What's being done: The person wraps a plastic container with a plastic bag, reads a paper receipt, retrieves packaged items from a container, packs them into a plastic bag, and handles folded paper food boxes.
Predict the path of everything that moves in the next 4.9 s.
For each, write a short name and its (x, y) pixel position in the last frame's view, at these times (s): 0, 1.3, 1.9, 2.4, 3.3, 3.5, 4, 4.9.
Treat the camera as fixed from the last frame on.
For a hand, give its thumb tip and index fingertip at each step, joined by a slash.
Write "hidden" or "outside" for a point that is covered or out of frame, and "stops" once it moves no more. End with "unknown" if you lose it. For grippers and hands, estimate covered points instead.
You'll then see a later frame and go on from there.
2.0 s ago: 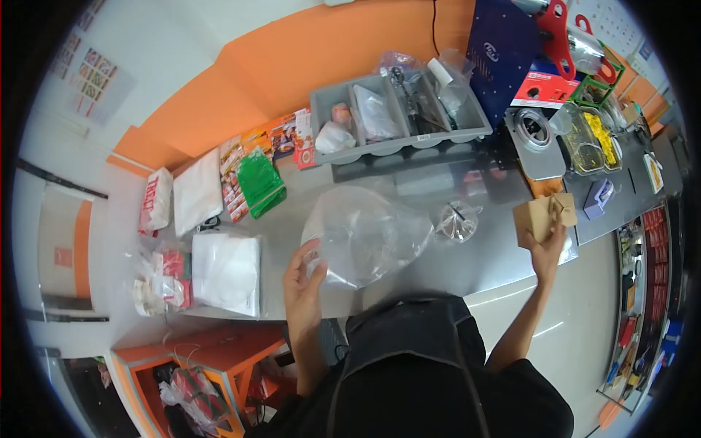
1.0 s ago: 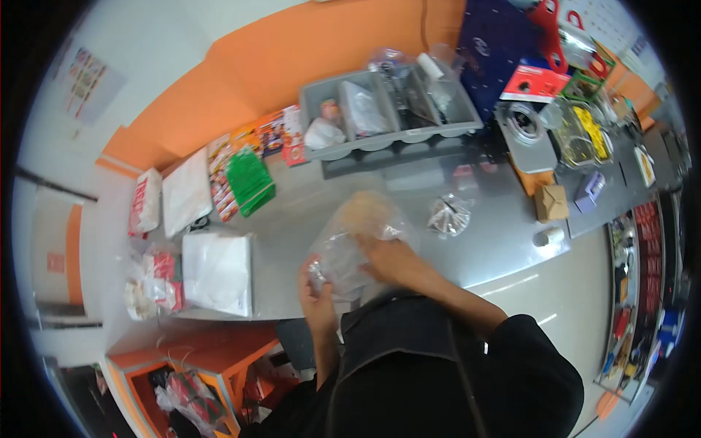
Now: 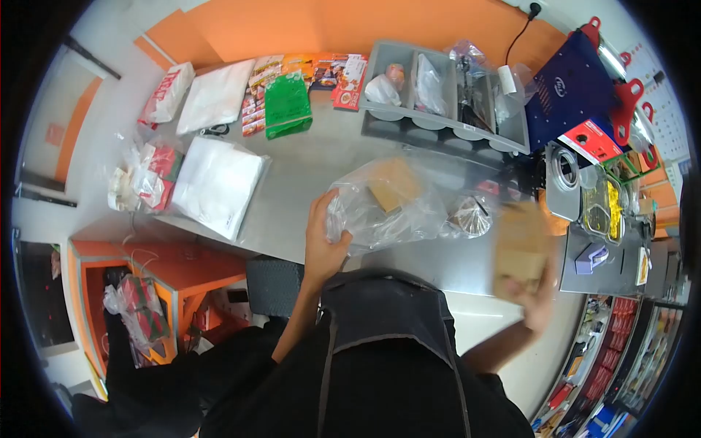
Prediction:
clear plastic carrier bag: (383, 208) (357, 204) stops
brown paper food box: (520, 250) (352, 216) stops
white paper receipt: (545, 281) (545, 281) (542, 281) (550, 303) (529, 349) (529, 351) (532, 351) (510, 348)
left hand: (342, 230)/(337, 191) (307, 270)/(292, 245) (355, 334)/(351, 319) (473, 362)/(474, 353) (523, 356)/(524, 347) (525, 357)/(524, 349) (526, 356)/(526, 349) (501, 349)/(503, 343)
right hand: (508, 286)/(536, 229) (524, 323)/(524, 322) (558, 277)/(560, 281) (563, 300)/(560, 299) (542, 348)/(544, 343) (544, 349)/(545, 345) (546, 350)/(546, 345) (508, 366)/(518, 342)

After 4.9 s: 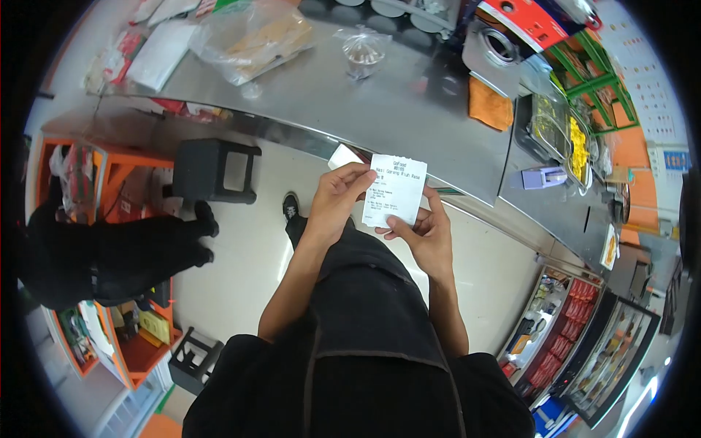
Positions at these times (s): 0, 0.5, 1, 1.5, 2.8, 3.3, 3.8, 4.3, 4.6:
white paper receipt: (394, 192) (323, 204) (316, 222) (313, 226) (286, 210) (287, 200) (290, 204) (302, 222) (315, 225)
left hand: (370, 173)/(378, 171) (314, 195)/(323, 194) (310, 221)/(316, 221) (310, 224)/(312, 224) (282, 209)/(287, 209) (282, 199)/(287, 199) (284, 203)/(290, 204) (298, 224)/(297, 222) (315, 227)/(316, 225)
right hand: (390, 217)/(407, 184) (323, 218)/(336, 193) (316, 199)/(312, 192) (357, 93)/(367, 91) (285, 87)/(287, 81) (287, 81)/(280, 69) (274, 86)/(275, 77) (307, 130)/(311, 131) (416, 168)/(421, 168)

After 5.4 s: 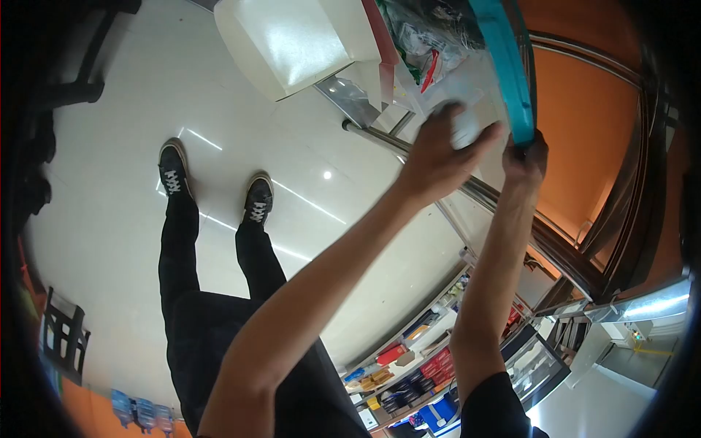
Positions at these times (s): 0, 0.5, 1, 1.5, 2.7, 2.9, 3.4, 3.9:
teal container lid: (504, 66) (529, 21) (531, 22) (526, 24) (548, 22) (542, 18) stops
left hand: (494, 127)/(460, 108) (567, 103)/(543, 88) (580, 103)/(544, 100) (576, 100)/(541, 103) (598, 99)/(574, 110) (599, 99)/(566, 98) (600, 88)/(567, 92) (594, 97)/(563, 96)
right hand: (537, 125)/(528, 117) (427, 68)/(435, 55) (425, 52)/(428, 40) (432, 40)/(429, 22) (438, 31)/(469, 12) (462, 18)/(497, 3) (438, 25)/(442, 18) (468, 33)/(460, 11)

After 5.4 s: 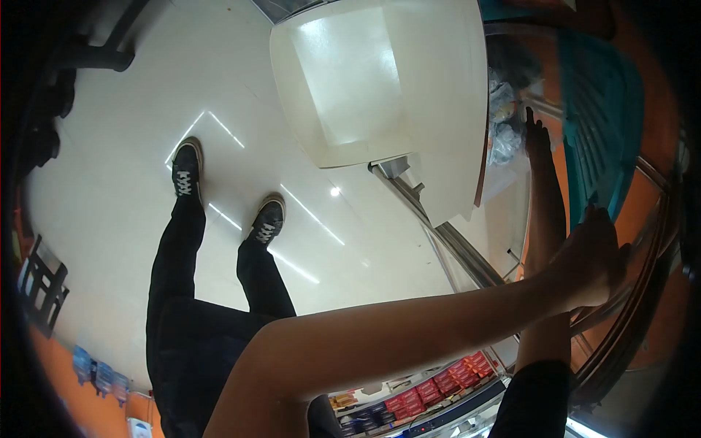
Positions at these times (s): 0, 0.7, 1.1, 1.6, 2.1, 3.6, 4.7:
teal container lid: (600, 126) (600, 129) (604, 132) (611, 128) (575, 137) hidden hidden
white printed food packets: hidden hidden (526, 83) (555, 138) (457, 253) hidden hidden
left hand: (615, 249)/(592, 221) (620, 245)/(598, 215) (622, 242)/(596, 223) (625, 249)/(598, 222) (569, 221)/(543, 210) unknown
right hand: (524, 133)/(524, 121) (542, 115)/(546, 112) (538, 106)/(542, 107) (564, 139)/(563, 144) (461, 285)/(459, 274) unknown

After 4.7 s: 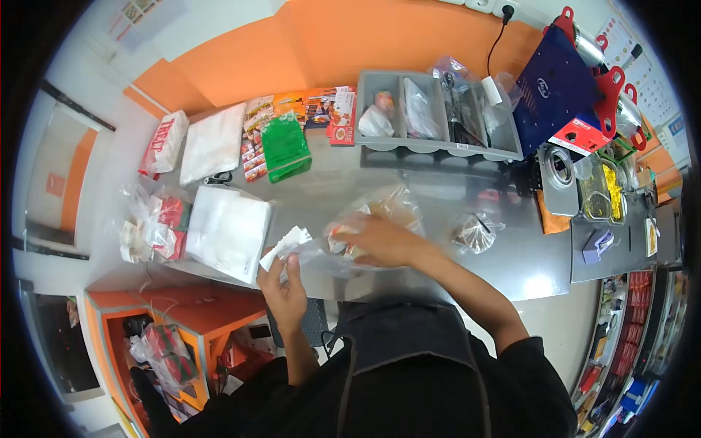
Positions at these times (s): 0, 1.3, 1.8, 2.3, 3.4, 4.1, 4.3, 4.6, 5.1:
clear plastic carrier bag: (370, 230) (396, 215) (396, 215) (396, 215) (371, 235) (366, 239) (366, 240) (367, 241) (382, 245)
white paper receipt: (286, 249) (423, 273) (366, 243) (370, 234) (368, 249) (357, 245) stops
white printed food packets: (348, 235) (378, 217) stops
thin clear plastic gloves: hidden hidden hidden hidden (386, 138) (399, 117) (405, 119) (418, 103) (431, 115)
pinkish-white plastic pouch: (375, 123) (366, 121) (374, 120) (369, 121) (368, 121) (371, 101) (374, 104) (384, 107) (382, 118)
left hand: (289, 257)/(289, 250) (421, 269)/(425, 255) (359, 235)/(356, 222) (355, 235)/(356, 216) (352, 236)/(349, 226) (343, 231)/(337, 225) (344, 231)/(338, 227) (345, 231)/(335, 226) (374, 181)/(358, 173)
right hand: (362, 249)/(343, 228) (374, 128)/(374, 125) (382, 96)/(383, 97) (373, 113)/(374, 108) (378, 113)/(376, 110) (393, 88)/(393, 83) (397, 89)/(394, 81) (415, 76)/(419, 66) (427, 85)/(421, 93)

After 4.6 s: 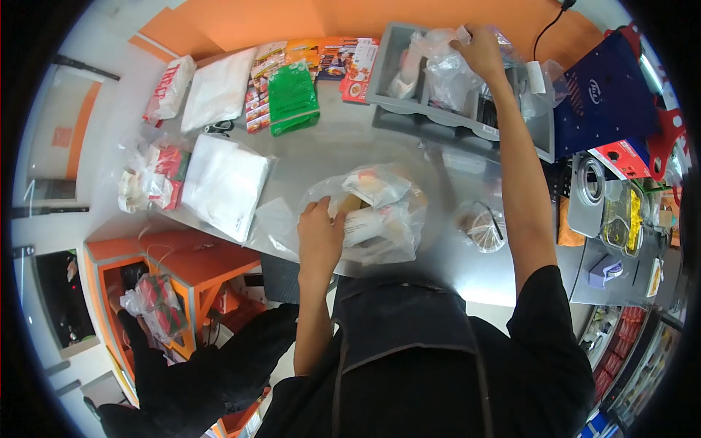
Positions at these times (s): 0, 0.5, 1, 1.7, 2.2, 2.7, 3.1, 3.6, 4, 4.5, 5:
clear plastic carrier bag: (367, 215) (384, 219) (384, 219) (384, 219) (383, 219) (372, 227) (363, 227) (372, 250) (375, 223) stops
thin clear plastic gloves: (449, 71) (463, 91) (493, 126) (348, 218) (303, 249) (318, 242) (328, 244) (347, 247) hidden hidden hidden
left hand: (339, 209)/(329, 201) (374, 166)/(358, 150) (418, 128)/(403, 86) (279, 269)/(256, 255) (287, 287)/(258, 279) (274, 280)/(247, 273) (252, 301)/(228, 287) (320, 281)/(312, 266) (333, 304)/(340, 293) (363, 240)/(359, 227) (371, 254)/(362, 217)
right hand: (450, 40)/(457, 29) (464, 54)/(455, 62) (541, 116)/(527, 103) (396, 179)/(393, 164) (325, 271)/(320, 263) (341, 256)/(332, 236) (353, 264)/(343, 246) (416, 307)/(412, 299) (352, 250)/(342, 231) (375, 214)/(378, 197) (374, 210)/(371, 203)

